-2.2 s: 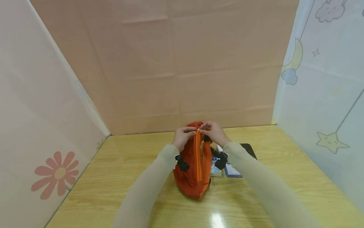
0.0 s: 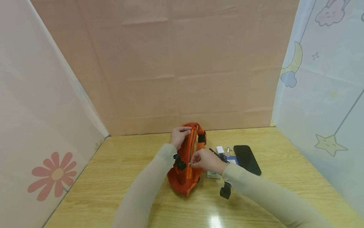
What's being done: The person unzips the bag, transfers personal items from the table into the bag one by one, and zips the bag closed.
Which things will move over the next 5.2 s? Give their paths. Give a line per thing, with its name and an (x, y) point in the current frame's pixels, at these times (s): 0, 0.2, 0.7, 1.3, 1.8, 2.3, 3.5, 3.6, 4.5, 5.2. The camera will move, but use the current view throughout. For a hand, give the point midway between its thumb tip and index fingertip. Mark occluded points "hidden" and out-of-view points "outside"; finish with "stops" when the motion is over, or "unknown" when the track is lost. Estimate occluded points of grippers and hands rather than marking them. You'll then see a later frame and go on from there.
left hand: (194, 130) (192, 129) (190, 128) (192, 127) (191, 127) (191, 127) (191, 132) (191, 134) (195, 147) (195, 147)
right hand: (195, 168) (196, 174) (202, 179) (199, 142) (195, 140) (198, 145) (197, 147) (197, 148) (198, 148) (202, 151)

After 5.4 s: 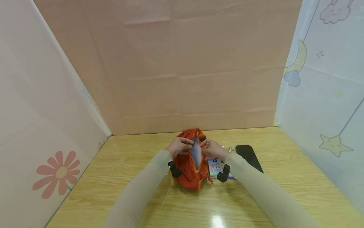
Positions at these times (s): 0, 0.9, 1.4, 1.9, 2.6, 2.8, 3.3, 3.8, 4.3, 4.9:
right hand: (204, 150) (206, 143) (202, 148) (206, 154) (242, 139) (253, 142) (258, 148) (250, 153) stops

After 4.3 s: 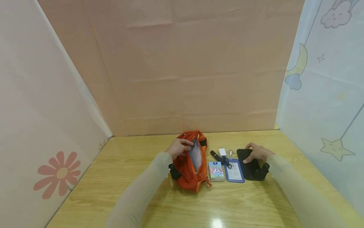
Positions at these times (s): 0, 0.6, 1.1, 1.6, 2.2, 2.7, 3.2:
black smartphone: (250, 164) (251, 165) (250, 165) (250, 164) (250, 163) (249, 163) (245, 156)

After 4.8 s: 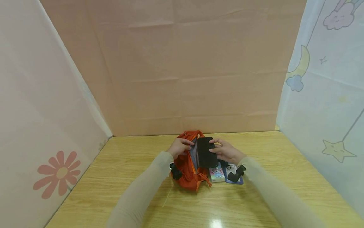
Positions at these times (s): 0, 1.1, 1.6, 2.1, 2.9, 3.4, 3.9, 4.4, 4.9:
black smartphone: (207, 152) (203, 156) (202, 157) (202, 158) (198, 155) (197, 155) stops
right hand: (213, 147) (207, 151) (208, 153) (208, 156) (204, 153) (202, 154) (201, 156) stops

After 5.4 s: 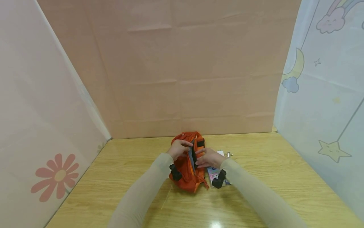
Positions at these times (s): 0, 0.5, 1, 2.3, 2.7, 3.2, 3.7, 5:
left hand: (194, 148) (194, 149) (194, 149) (194, 148) (192, 148) (191, 148) (189, 150) (186, 153)
right hand: (199, 159) (199, 157) (199, 157) (200, 160) (201, 157) (217, 150) (226, 150) (227, 149)

